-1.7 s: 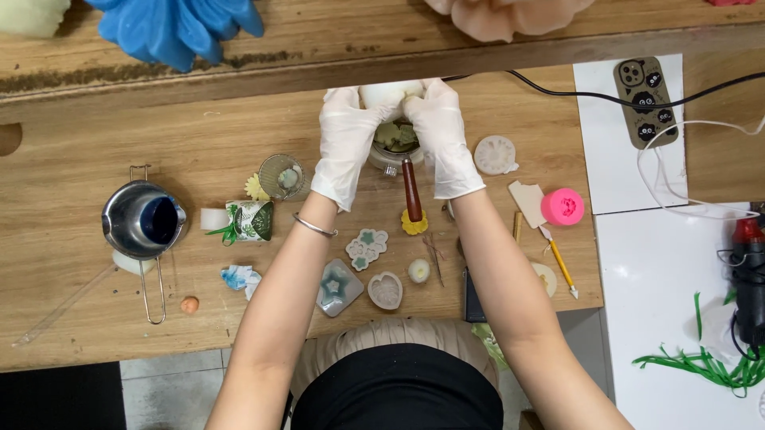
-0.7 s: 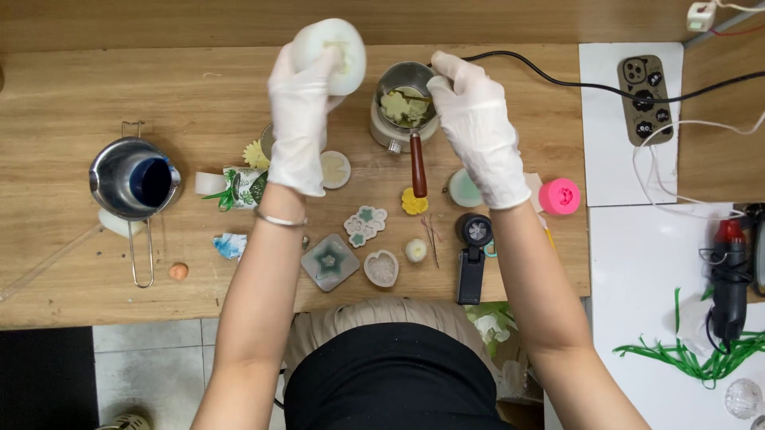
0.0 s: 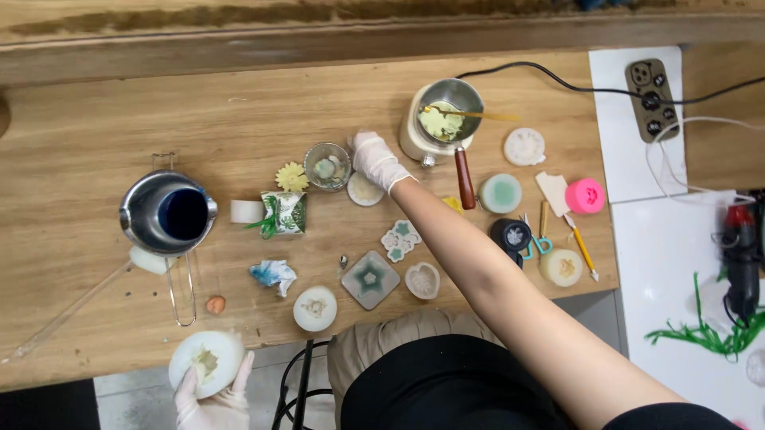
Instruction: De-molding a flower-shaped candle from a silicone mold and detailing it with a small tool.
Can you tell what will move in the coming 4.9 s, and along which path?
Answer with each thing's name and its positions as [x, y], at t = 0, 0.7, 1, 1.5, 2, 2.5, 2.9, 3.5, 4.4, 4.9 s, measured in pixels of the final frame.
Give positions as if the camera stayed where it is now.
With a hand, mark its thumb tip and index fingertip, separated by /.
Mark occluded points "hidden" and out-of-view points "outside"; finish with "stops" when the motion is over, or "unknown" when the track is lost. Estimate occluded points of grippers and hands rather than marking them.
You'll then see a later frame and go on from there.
large round white silicone mold: [207, 363] [280, 299] [318, 307] [423, 196] [421, 147] [439, 134] [445, 132] [446, 131] [445, 135] [444, 138]
wooden-handled needle tool: [544, 220] [544, 220] [529, 202] [648, 192] [495, 166] [493, 185] [501, 177] [498, 177] [508, 171] [500, 180]
left hand: [188, 367]/[201, 340] [269, 300]/[274, 283] [316, 306]/[307, 287] [421, 188]/[415, 184] [412, 135]/[403, 141] [425, 121]/[427, 128] [427, 115]/[438, 124] [429, 117]/[442, 121] [425, 118]/[436, 126] [426, 118]/[431, 132]
right hand: [357, 151]/[355, 147] [579, 136]/[572, 145] [520, 208]/[536, 213] [617, 176]/[638, 175] [465, 154]/[481, 145] [468, 153]/[473, 149] [473, 148]/[478, 142] [472, 148]/[479, 140] [483, 141]/[482, 139] [476, 150]/[480, 142]

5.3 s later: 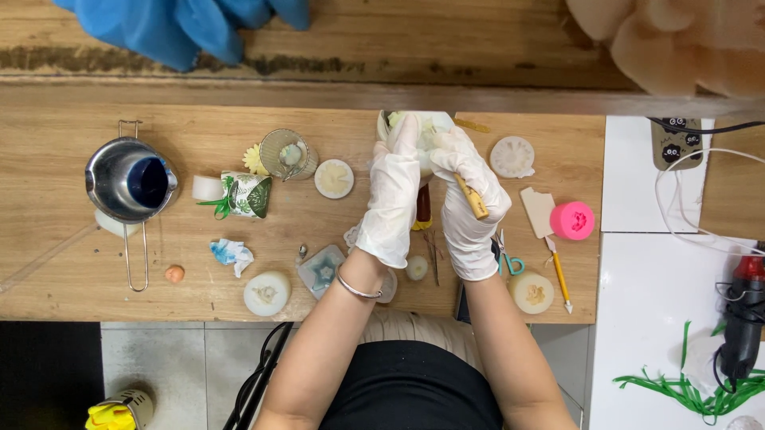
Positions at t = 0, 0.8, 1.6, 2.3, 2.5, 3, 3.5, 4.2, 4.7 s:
large round white silicone mold: [423, 139] [420, 146] [414, 134] [407, 120] [398, 124] [403, 129] [410, 139] [407, 135] [405, 133]
wooden-handled needle tool: [470, 195] [513, 149] [508, 155] [503, 161] [470, 172] [471, 170] [499, 154] [529, 167] [484, 165]
left hand: [406, 119]/[406, 130] [412, 127]/[402, 121] [400, 119]/[406, 105] [402, 111]/[404, 105] [421, 119]/[411, 117] [415, 126]/[394, 116] [424, 124]/[409, 105] [408, 134]/[409, 115] [407, 112]/[404, 94]
right hand: [444, 162]/[447, 156] [458, 128]/[497, 114] [491, 130]/[505, 131] [460, 130]/[475, 128] [440, 135]/[454, 134] [443, 133]/[459, 132] [453, 128]/[468, 117] [492, 137]/[510, 124] [444, 138]/[457, 134]

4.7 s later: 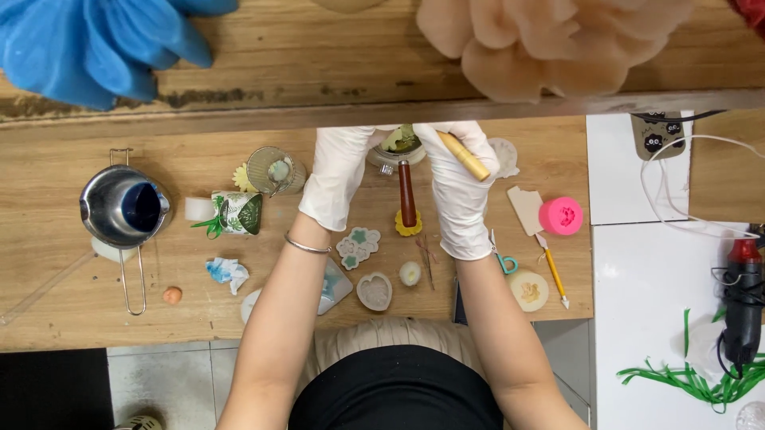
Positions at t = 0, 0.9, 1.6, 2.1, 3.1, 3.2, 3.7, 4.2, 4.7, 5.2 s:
wooden-handled needle tool: [461, 154] [452, 158] [467, 153] [457, 155] [458, 164] [439, 166] [451, 183] [439, 185] [427, 187] [439, 192]
left hand: [384, 108]/[382, 92] [380, 127]/[377, 128] [378, 116]/[363, 93] [391, 120]/[379, 101] [367, 139]/[355, 119] [366, 140]/[354, 121] [365, 142]/[358, 127] [371, 145]/[361, 127] [375, 143]/[361, 125] [370, 146]/[368, 135]
right hand: [421, 131]/[433, 126] [415, 132]/[422, 125] [421, 137]/[434, 133] [412, 141]/[421, 133] [420, 161]/[426, 167] [416, 160]/[422, 169] [427, 164]/[435, 157] [438, 161]/[436, 164] [409, 171]/[404, 158] [414, 171]/[409, 158]

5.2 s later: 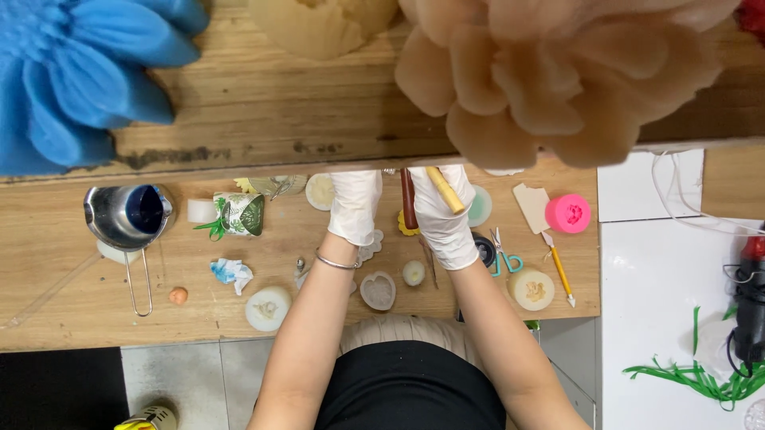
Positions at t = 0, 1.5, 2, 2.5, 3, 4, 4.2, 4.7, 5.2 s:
left hand: [371, 139]/[370, 128] [372, 147]/[371, 130] [368, 145]/[362, 129] [371, 147]/[369, 135] [366, 145]/[363, 134] [322, 204]/[319, 190] [314, 212]/[311, 198] [301, 222]/[298, 206] [296, 220]/[294, 202]
right hand: [418, 167]/[413, 154] [436, 151]/[442, 148] [441, 149]/[450, 136] [444, 146]/[456, 128] [439, 146]/[456, 129] [428, 139]/[453, 110] [424, 132]/[463, 95] [423, 132]/[462, 96] [429, 139]/[441, 121]

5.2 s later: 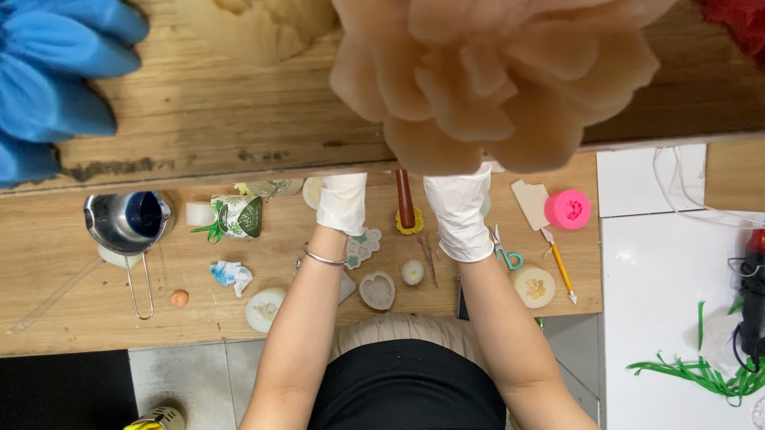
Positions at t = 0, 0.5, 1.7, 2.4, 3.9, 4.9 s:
large round white silicone mold: hidden hidden [387, 131] [365, 141] [415, 172] [338, 271]
wooden-handled needle tool: hidden hidden hidden [444, 148] hidden [532, 244]
left hand: [297, 224]/[295, 207] [356, 153]/[355, 133] [393, 154]/[379, 119] [319, 116]/[334, 100] [389, 149]/[391, 133] [315, 246]/[336, 248]
right hand: [429, 142]/[440, 124] [435, 141]/[449, 119] [441, 91]/[441, 75] [412, 123]/[419, 114] [440, 133]/[441, 120] [527, 250]/[537, 243]

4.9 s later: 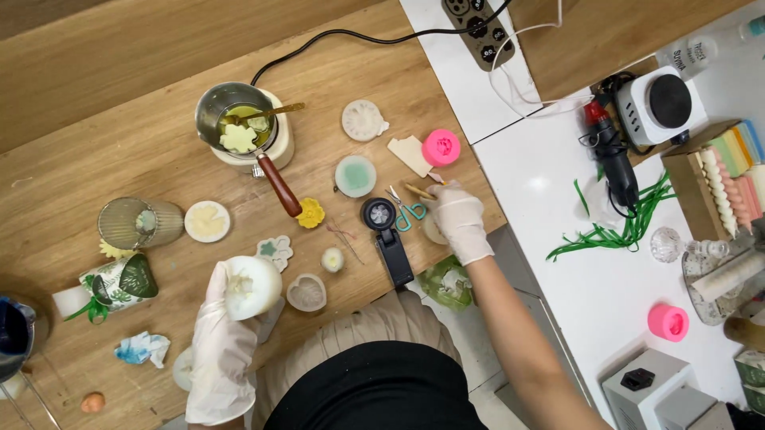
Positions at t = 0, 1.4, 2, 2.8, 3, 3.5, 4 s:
large round white silicone mold: [251, 287] [254, 213] [263, 203] [293, 167] [301, 157] [293, 126] [301, 138]
yellow sculpting tool with white tips: [436, 178] [289, 207] [296, 181] [349, 125] [353, 113] hidden hidden
left hand: [214, 271]/[242, 267] [234, 204]/[235, 195] [241, 194]/[249, 187] [255, 161]/[270, 152] [266, 139]/[269, 146] [267, 121]/[259, 96] [267, 127]/[266, 106]
right hand: [423, 201]/[430, 193] [246, 207]/[249, 175] [262, 180]/[272, 181] [312, 133]/[314, 126] [316, 119]/[319, 115] [318, 78]/[318, 64] [314, 86]/[308, 76]

